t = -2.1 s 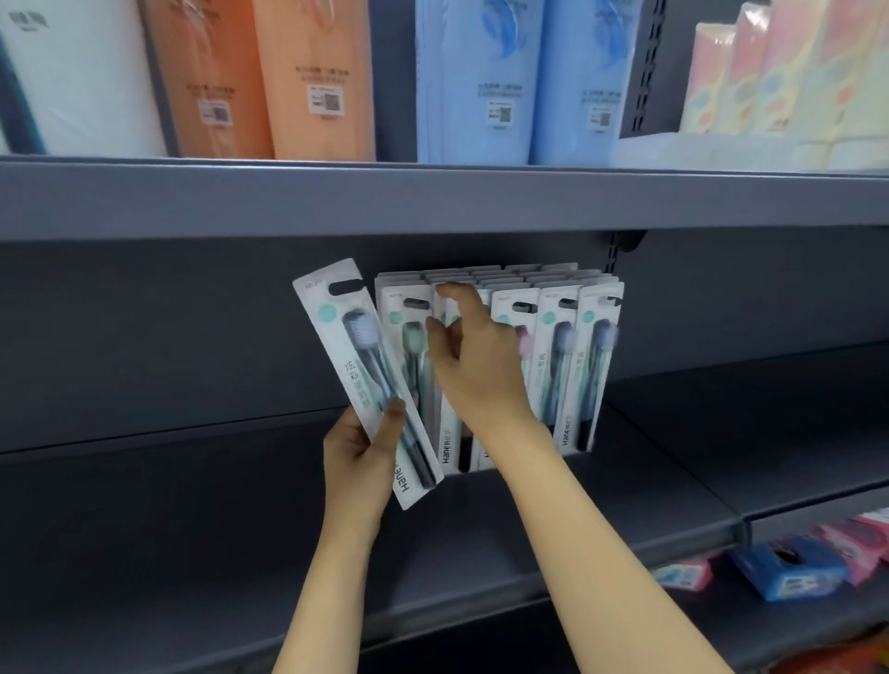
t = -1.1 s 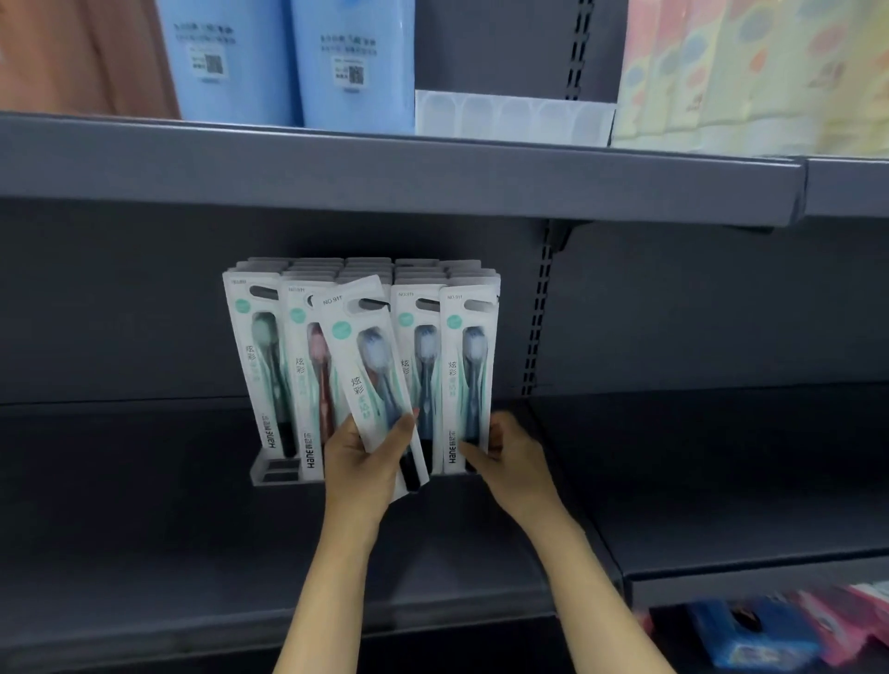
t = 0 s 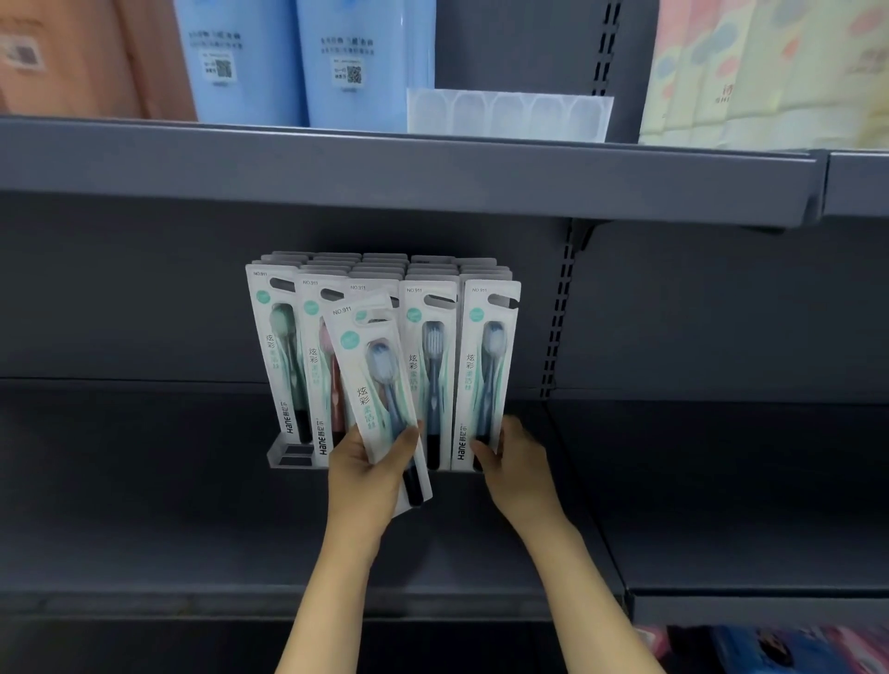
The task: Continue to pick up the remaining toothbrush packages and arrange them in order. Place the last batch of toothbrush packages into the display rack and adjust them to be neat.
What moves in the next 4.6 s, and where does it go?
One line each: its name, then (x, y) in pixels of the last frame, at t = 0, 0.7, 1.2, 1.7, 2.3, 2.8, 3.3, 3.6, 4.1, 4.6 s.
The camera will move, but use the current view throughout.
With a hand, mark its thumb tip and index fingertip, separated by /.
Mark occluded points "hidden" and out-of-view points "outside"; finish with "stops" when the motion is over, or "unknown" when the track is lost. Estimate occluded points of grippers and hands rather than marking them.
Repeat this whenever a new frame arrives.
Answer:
bunch of toothbrush packages: (383, 402) (415, 380) (435, 372) (459, 380) (451, 377) (441, 375) (436, 374) (435, 374) (431, 376) (458, 388)
blue toothbrush package: hidden hidden (540, 331) (549, 332) (489, 370) hidden hidden hidden hidden hidden
purple toothbrush package: hidden hidden hidden hidden hidden hidden hidden (516, 321) (545, 327) (551, 352)
blue toothbrush package: (389, 407) (419, 388) (440, 380) (461, 388) (454, 384) (446, 383) (440, 381) (438, 380) (436, 384) (467, 390)
left hand: (413, 426)/(413, 409) (444, 406)/(445, 387) (464, 399)/(469, 386) (484, 408)/(491, 391) (477, 404)/(483, 385) (467, 401)/(471, 387) (462, 402)/(467, 384) (461, 400)/(465, 381) (459, 400)/(461, 383) (488, 401)/(494, 387)
right hand: (478, 434)/(489, 431) (495, 402)/(487, 398) (536, 363)/(522, 368) (548, 370)/(533, 372) (497, 401)/(480, 402) (504, 411)/(486, 402) (495, 413)/(477, 403) (505, 385)/(495, 386) (536, 375)/(526, 384) (551, 406)/(534, 412)

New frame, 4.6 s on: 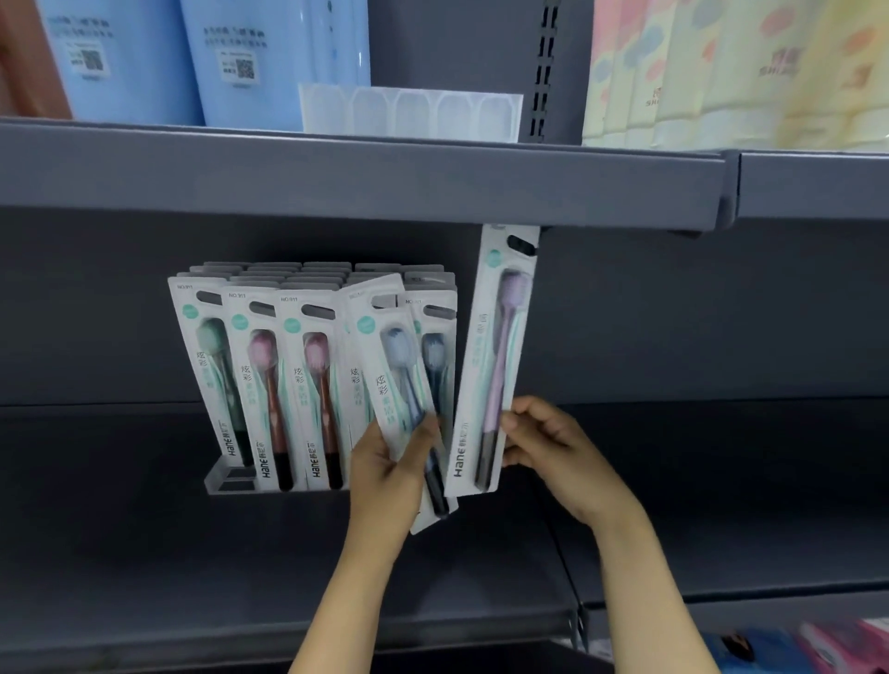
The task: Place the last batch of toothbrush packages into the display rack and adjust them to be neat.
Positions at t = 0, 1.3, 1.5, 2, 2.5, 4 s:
bunch of toothbrush packages: (400, 403) (321, 384) (328, 383) (325, 391) (367, 409) (314, 382)
purple toothbrush package: (497, 361) (327, 388) (334, 389) (328, 396) (371, 415) (358, 350)
purple toothbrush package: hidden hidden hidden (499, 322) (509, 343) (317, 397)
blue toothbrush package: (410, 404) hidden hidden hidden hidden (518, 351)
left hand: (432, 415)/(438, 401) (382, 396)/(371, 379) (388, 397)/(368, 377) (385, 404)/(367, 386) (424, 428)/(407, 407) (386, 420)/(368, 383)
right hand: (499, 418)/(482, 425) (439, 429)/(426, 408) (441, 421)/(425, 410) (475, 382)/(457, 383) (514, 408)/(498, 422) (536, 387)/(526, 395)

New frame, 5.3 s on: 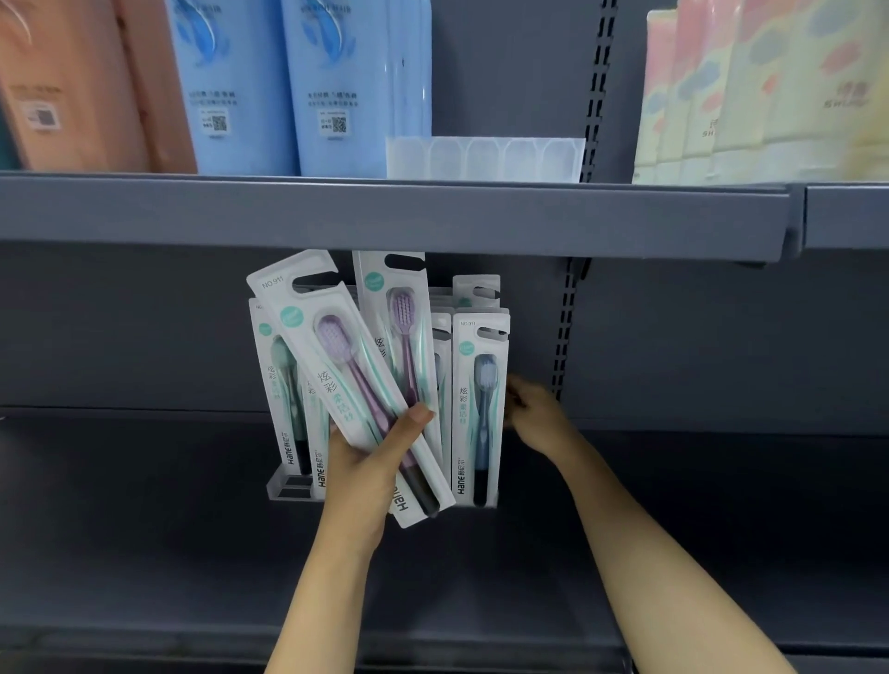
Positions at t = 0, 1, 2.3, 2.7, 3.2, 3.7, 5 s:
blue toothbrush package: (481, 409) (481, 409) (481, 409) (481, 409) (481, 409) (481, 409) (533, 372)
blue toothbrush package: hidden hidden hidden (519, 348) (494, 342) (479, 305) (466, 382)
purple toothbrush package: (404, 354) (394, 356) (395, 360) (396, 358) (402, 355) (401, 358) (389, 367)
left hand: (432, 414)/(411, 383) (423, 414)/(411, 391) (427, 420)/(407, 388) (420, 418)/(408, 387) (425, 413)/(404, 383) (427, 419)/(408, 387) (408, 415)/(399, 397)
right hand: (502, 398)/(486, 389) (501, 414)/(481, 395) (495, 443)/(479, 444) (513, 410)/(501, 417) (500, 427)/(485, 426) (497, 432)/(480, 425) (499, 444)/(496, 416)

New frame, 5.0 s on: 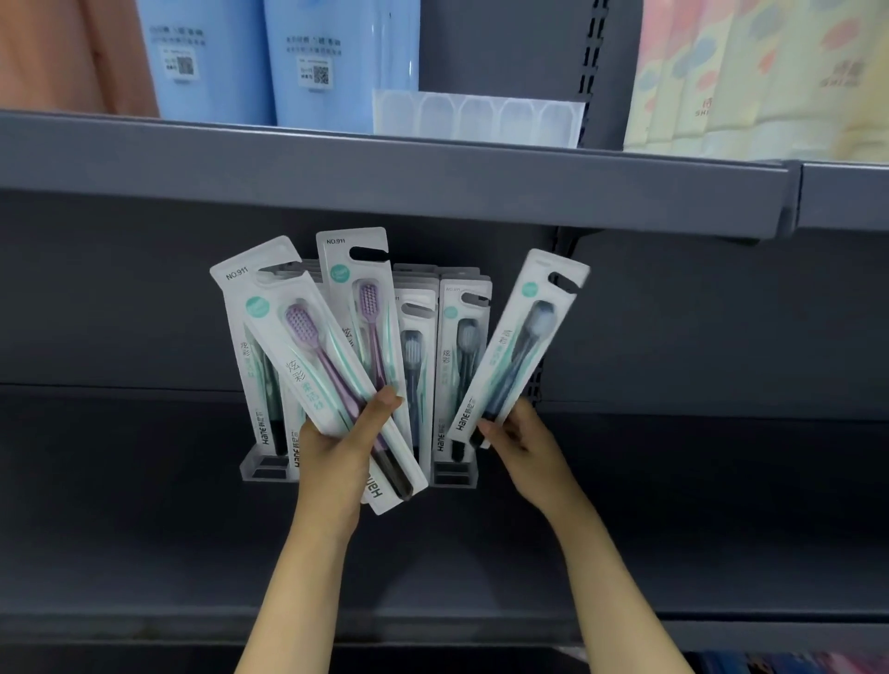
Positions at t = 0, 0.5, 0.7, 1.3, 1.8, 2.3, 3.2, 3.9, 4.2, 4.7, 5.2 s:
bunch of toothbrush packages: (332, 372) (328, 368) (329, 367) (330, 367) (315, 370) (285, 378) (257, 381) (283, 380) stops
blue toothbrush package: (518, 350) (484, 365) (477, 367) (462, 373) (450, 372) (402, 363) (402, 363) (402, 363) (402, 363) hidden hidden
purple toothbrush package: (371, 342) (367, 338) (368, 338) (367, 339) (354, 341) (327, 349) (299, 351) (324, 354) stops
purple toothbrush package: (336, 384) (332, 379) (333, 377) (333, 378) (319, 381) (289, 391) (262, 394) (289, 392) stops
blue toothbrush package: (415, 386) (415, 386) (415, 386) (415, 386) (415, 386) (409, 384) (423, 364) (489, 368) (476, 374) (469, 383) (473, 387)
left hand: (390, 391)/(382, 373) (388, 384)/(381, 368) (388, 384)/(378, 368) (387, 390)/(379, 369) (394, 393)/(376, 375) (347, 401)/(337, 376) (320, 405)/(314, 378) (350, 407)/(337, 387) (339, 404)/(331, 379) stops
right hand: (481, 422)/(479, 395) (463, 431)/(462, 417) (459, 436)/(462, 427) (456, 439)/(462, 436) (461, 428)/(491, 418) (407, 454)/(428, 435) (411, 432)/(426, 429) (467, 439)/(480, 443) (460, 440)/(474, 450) (457, 447)/(468, 448) (457, 455)/(474, 455)

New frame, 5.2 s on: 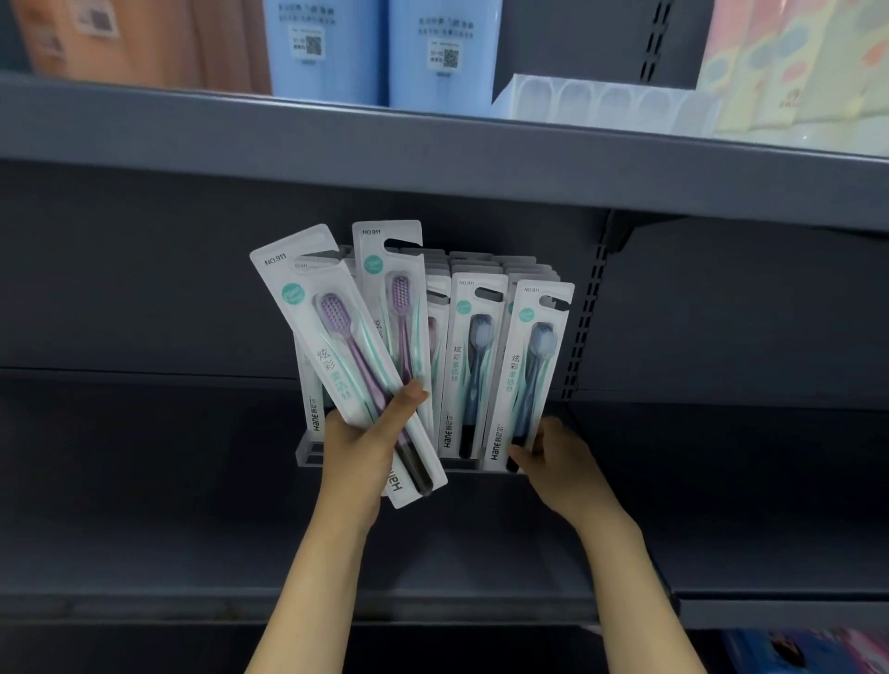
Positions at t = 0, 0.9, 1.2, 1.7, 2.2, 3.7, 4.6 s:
bunch of toothbrush packages: (360, 363) (296, 352) (284, 334) (302, 343) (331, 367) (338, 364) (345, 365)
purple toothbrush package: (400, 336) (328, 323) (317, 305) (334, 310) (364, 339) (368, 331) (375, 333)
purple toothbrush package: (363, 377) (297, 366) (286, 346) (306, 354) (334, 380) (342, 376) (348, 376)
left hand: (425, 388)/(412, 364) (352, 387)/(341, 352) (337, 368)/(331, 336) (360, 373)/(345, 336) (393, 399)/(377, 363) (407, 385)/(389, 356) (400, 387)/(388, 358)
right hand: (511, 441)/(526, 442) (457, 389)/(462, 403) (428, 374)/(420, 380) (466, 324)/(465, 328) (475, 278)/(479, 251) (545, 289)/(533, 289) (518, 378)/(510, 375)

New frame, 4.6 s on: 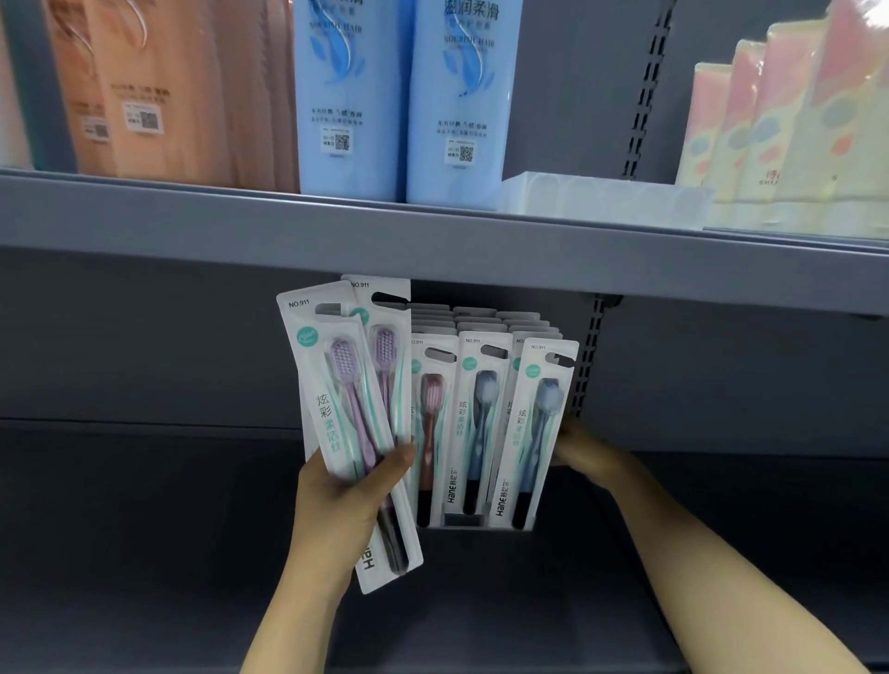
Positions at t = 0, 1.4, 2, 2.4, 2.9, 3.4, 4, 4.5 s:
bunch of toothbrush packages: (357, 429) (360, 438) (366, 440) (354, 439) (356, 442) (363, 447) (364, 443) (375, 439)
purple toothbrush package: (388, 396) (390, 408) (395, 411) (385, 410) (388, 413) (393, 418) (394, 414) (402, 412)
purple toothbrush package: (360, 441) (363, 451) (368, 454) (357, 453) (358, 458) (365, 462) (366, 457) (377, 454)
white toothbrush package: hidden (563, 334) (555, 329) (534, 321) (549, 324) (538, 320) (536, 320) (526, 320)
left hand: (411, 451)/(400, 421) (410, 462)/(400, 425) (427, 456)/(406, 422) (406, 460)/(395, 427) (408, 466)/(394, 432) (413, 469)/(399, 436) (412, 463)/(400, 433) (422, 460)/(413, 430)
right hand: (524, 433)/(515, 428) (527, 463)/(513, 444) (524, 462)/(511, 439) (520, 463)/(510, 437) (521, 465)/(514, 437) (534, 467)/(515, 446) (536, 469)/(514, 452) (536, 467)/(515, 457)

